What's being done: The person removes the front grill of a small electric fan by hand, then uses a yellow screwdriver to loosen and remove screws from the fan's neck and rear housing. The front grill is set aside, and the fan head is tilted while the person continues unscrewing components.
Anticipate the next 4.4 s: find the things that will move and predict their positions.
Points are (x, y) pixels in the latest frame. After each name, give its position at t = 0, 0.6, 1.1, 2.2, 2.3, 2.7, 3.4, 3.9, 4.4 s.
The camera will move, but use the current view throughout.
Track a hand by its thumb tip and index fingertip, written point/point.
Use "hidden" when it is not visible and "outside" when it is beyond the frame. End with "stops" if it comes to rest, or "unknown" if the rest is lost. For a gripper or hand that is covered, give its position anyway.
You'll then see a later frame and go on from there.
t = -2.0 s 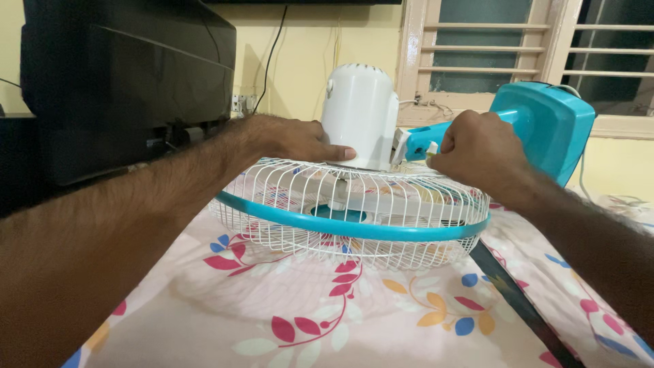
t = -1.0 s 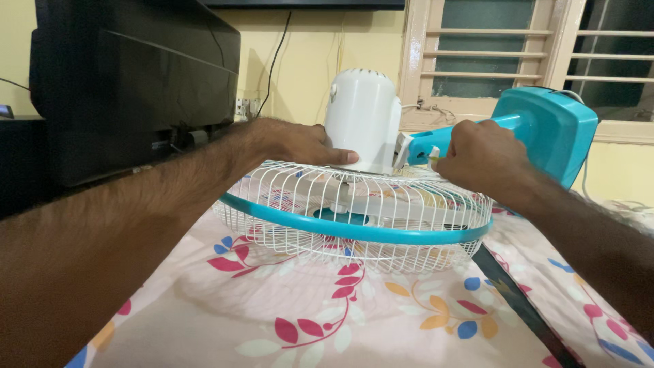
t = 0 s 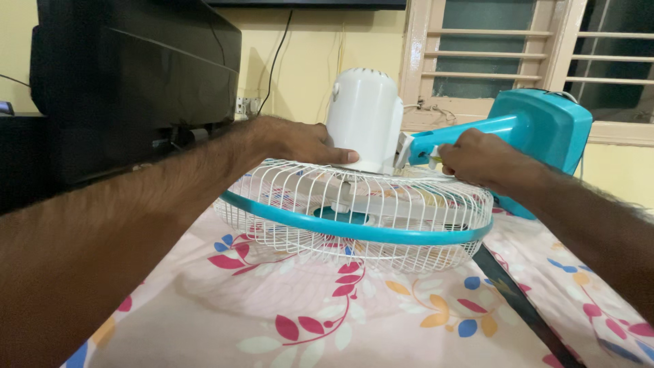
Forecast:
left hand: (353, 154)/(328, 144) (354, 150)/(336, 135) (351, 153)/(320, 135) (351, 148)/(320, 136) (351, 149)/(323, 136) stops
right hand: (439, 165)/(450, 168) (432, 165)/(446, 164) (437, 171)/(462, 171) (433, 159)/(455, 163) (435, 159)/(456, 163) (435, 161)/(457, 166) (436, 151)/(446, 168) (429, 148)/(441, 166) (435, 146)/(437, 166)

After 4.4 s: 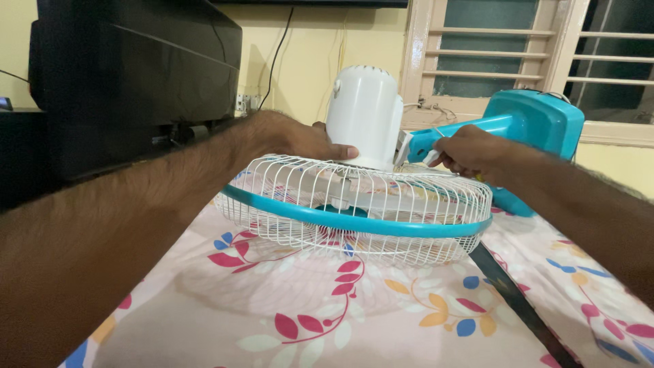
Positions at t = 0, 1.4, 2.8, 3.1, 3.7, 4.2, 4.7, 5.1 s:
yellow screwdriver: (460, 155) (436, 137) (470, 144) (472, 140) (477, 120) (460, 122) (435, 133) (430, 139)
right hand: (436, 147)/(438, 167) (445, 162)/(448, 158) (464, 173)/(464, 120) (464, 166)/(460, 117) (463, 151)/(462, 100) (432, 139)/(434, 157) (411, 171)/(459, 148) (418, 151)/(451, 154)

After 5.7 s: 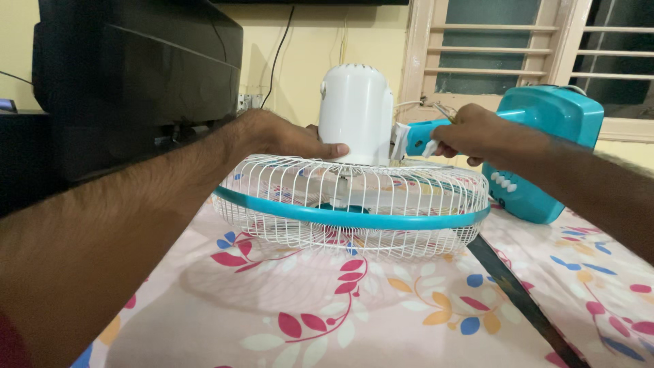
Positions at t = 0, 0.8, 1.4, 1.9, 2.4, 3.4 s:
yellow screwdriver: (451, 118) (440, 130) (425, 146) (430, 140) (434, 131) (432, 127)
right hand: (433, 135)/(445, 155) (417, 160)/(460, 152) (424, 156)/(451, 141) (419, 146)/(458, 155) (420, 138)/(449, 167) (426, 141)/(446, 162)

